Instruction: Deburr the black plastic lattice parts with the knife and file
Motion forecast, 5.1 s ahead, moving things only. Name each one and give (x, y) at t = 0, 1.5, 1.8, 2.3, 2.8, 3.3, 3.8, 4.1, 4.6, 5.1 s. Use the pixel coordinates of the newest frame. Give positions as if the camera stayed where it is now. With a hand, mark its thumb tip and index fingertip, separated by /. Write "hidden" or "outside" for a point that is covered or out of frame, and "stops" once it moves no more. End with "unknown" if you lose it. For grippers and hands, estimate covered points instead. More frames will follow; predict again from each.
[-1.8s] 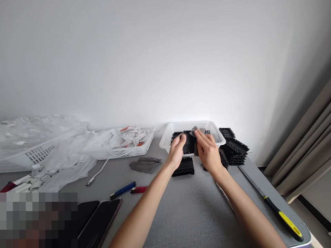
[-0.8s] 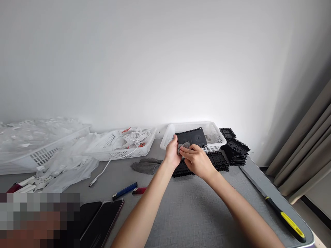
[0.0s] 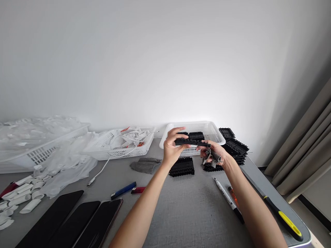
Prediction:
black plastic lattice part: (192, 143) (190, 136) (195, 142) (200, 158) (207, 147) (198, 138) (190, 132) (190, 131) (193, 130) (193, 130)
gray wiping cloth: (211, 157) (260, 170) (257, 180) (253, 179) stops
white marker with black cap: (228, 199) (228, 199) (228, 199) (228, 199) (228, 199) (229, 199) (247, 167) (250, 140) (220, 143) (238, 129)
left hand: (192, 143)/(185, 137) (190, 141)/(183, 131) (193, 145)/(188, 137) (198, 150)/(196, 141) (202, 149)/(201, 142) (193, 142)/(188, 133) (188, 136)/(186, 129) (186, 135)/(185, 128) (188, 136)/(185, 126) (190, 138)/(186, 127)
right hand: (202, 141)/(200, 150) (252, 154)/(253, 159) (254, 169)/(254, 172) (217, 158)/(215, 154) (213, 149)/(211, 154) (225, 190)/(221, 185) (238, 140)/(226, 140) (224, 126)/(224, 127) (203, 137)/(206, 135) (218, 130)/(210, 133)

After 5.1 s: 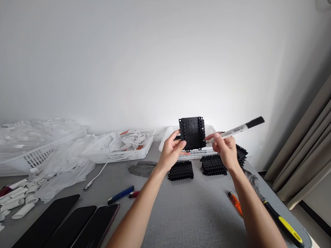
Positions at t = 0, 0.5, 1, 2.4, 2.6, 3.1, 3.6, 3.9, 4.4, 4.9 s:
black plastic lattice part: (192, 133) (194, 133) (196, 134) (197, 135) (198, 136) (205, 142) (206, 142) (205, 142) (197, 138) (189, 134)
white marker with black cap: (235, 131) (217, 136) (216, 136) (224, 147) (232, 148) (231, 148) (231, 148) (234, 149) (238, 158) (227, 203)
left hand: (190, 141)/(185, 130) (191, 142)/(187, 130) (191, 143)/(188, 130) (193, 143)/(190, 132) (194, 144)/(191, 133) (200, 149)/(197, 135) (201, 149)/(197, 135) (199, 148)/(194, 136) (191, 143)/(186, 134) (185, 139)/(182, 134)
right hand: (217, 132)/(209, 136) (197, 143)/(199, 148) (197, 144)/(200, 149) (204, 141)/(201, 139) (209, 138)/(207, 135) (213, 135)/(211, 130) (213, 135)/(211, 129) (216, 134)/(215, 129) (230, 155)/(229, 136) (219, 192)/(214, 182)

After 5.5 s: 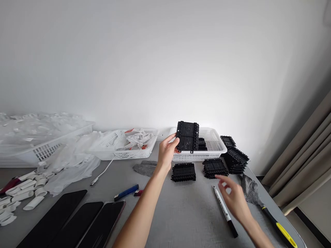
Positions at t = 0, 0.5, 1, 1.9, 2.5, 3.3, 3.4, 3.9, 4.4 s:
black plastic lattice part: (187, 136) (199, 133) (199, 139) (199, 142) (199, 143) (199, 143) (199, 143) (199, 143) hidden
black plastic lattice part: (184, 171) (184, 171) (184, 171) (184, 171) (184, 171) (185, 171) (186, 170) (184, 162) (201, 142)
orange lighter: (236, 206) (236, 206) (236, 206) (236, 206) (236, 206) (236, 205) (235, 203) (216, 170) (223, 140)
left hand: (182, 138)/(180, 133) (195, 124)/(193, 125) (193, 131)/(191, 136) (199, 135)/(195, 142) (183, 167)/(186, 165) (182, 178)/(188, 175) (182, 178)/(188, 175) (183, 169)/(187, 170) (197, 153)/(198, 157)
right hand: (220, 183)/(215, 176) (205, 131)/(207, 136) (207, 140)/(208, 141) (203, 145)/(204, 145) (220, 154)/(215, 152) (238, 210)/(234, 204) (239, 209)/(235, 205) (219, 171)/(216, 173) (210, 142)/(217, 145)

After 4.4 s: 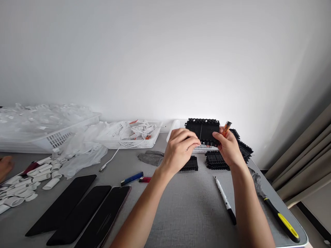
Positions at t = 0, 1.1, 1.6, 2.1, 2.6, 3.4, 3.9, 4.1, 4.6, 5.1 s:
black plastic lattice part: (202, 132) (209, 130) (209, 131) (208, 130) (206, 128) (211, 129) (213, 129) (213, 129) (216, 130) (217, 132)
orange lighter: (226, 129) (237, 130) (236, 130) (234, 130) (233, 132) (210, 140) (213, 139) (212, 139) (209, 142) (208, 141)
left hand: (198, 142)/(199, 146) (207, 142)/(202, 132) (206, 145)/(201, 132) (206, 143)/(200, 130) (204, 141)/(198, 129) (209, 142)/(202, 133) (207, 142)/(203, 132) (208, 144)/(203, 132) (210, 146)/(205, 132) (209, 146)/(204, 125)
right hand: (212, 132)/(219, 136) (223, 131)/(232, 135) (222, 132)/(230, 135) (221, 130)/(228, 134) (217, 133)/(226, 134) (214, 128)/(212, 148) (216, 127)/(214, 147) (214, 128)/(214, 146) (209, 132)/(212, 148) (207, 134)/(210, 148)

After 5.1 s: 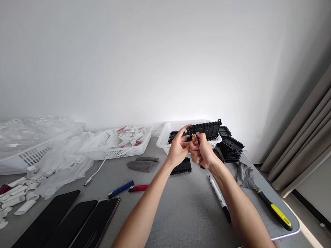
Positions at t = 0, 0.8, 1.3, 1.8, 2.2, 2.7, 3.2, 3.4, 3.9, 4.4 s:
black plastic lattice part: (204, 130) (200, 129) (194, 125) (204, 134) (203, 137) (200, 135) stops
orange lighter: (195, 141) (217, 131) (220, 128) (224, 127) (225, 126) (222, 128) (214, 128) (200, 135) (201, 137) hidden
left hand: (197, 145)/(191, 125) (195, 141)/(187, 125) (191, 138)/(182, 126) (194, 138)/(194, 136) (198, 142)/(196, 135) (194, 138)/(193, 132) (192, 137)/(188, 131) (193, 139)/(191, 132) (196, 141)/(195, 134) (194, 139)/(191, 133)
right hand: (195, 134)/(198, 147) (217, 125)/(220, 137) (208, 125)/(214, 132) (213, 127)/(221, 131) (210, 128)/(221, 132) (208, 129)/(218, 132) (214, 122)/(215, 137) (202, 128)/(204, 141) (202, 131)/(203, 142) unknown

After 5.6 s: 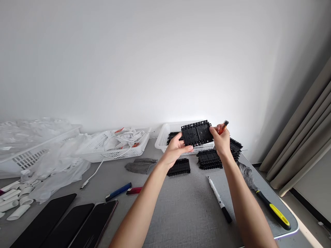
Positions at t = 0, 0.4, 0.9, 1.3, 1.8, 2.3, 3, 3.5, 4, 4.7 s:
orange lighter: (222, 128) (223, 128) (231, 126) (212, 135) (195, 141) (206, 137) (214, 133) (210, 135) (196, 139) (222, 129)
left hand: (195, 147)/(191, 134) (194, 144)/(190, 134) (192, 141)/(185, 131) (193, 141)/(186, 131) (196, 144)/(192, 136) (195, 143)/(189, 132) (195, 143)/(188, 132) (197, 144)/(190, 133) (196, 143)/(190, 134) (195, 141)/(193, 133)
right hand: (211, 128)/(218, 130) (212, 128)/(218, 130) (234, 119)/(226, 127) (218, 121)/(211, 141) (194, 135)/(198, 148) (205, 131)/(209, 142) (215, 126)/(216, 139) (209, 129)/(212, 140) (201, 127)/(200, 145) (211, 131)/(217, 132)

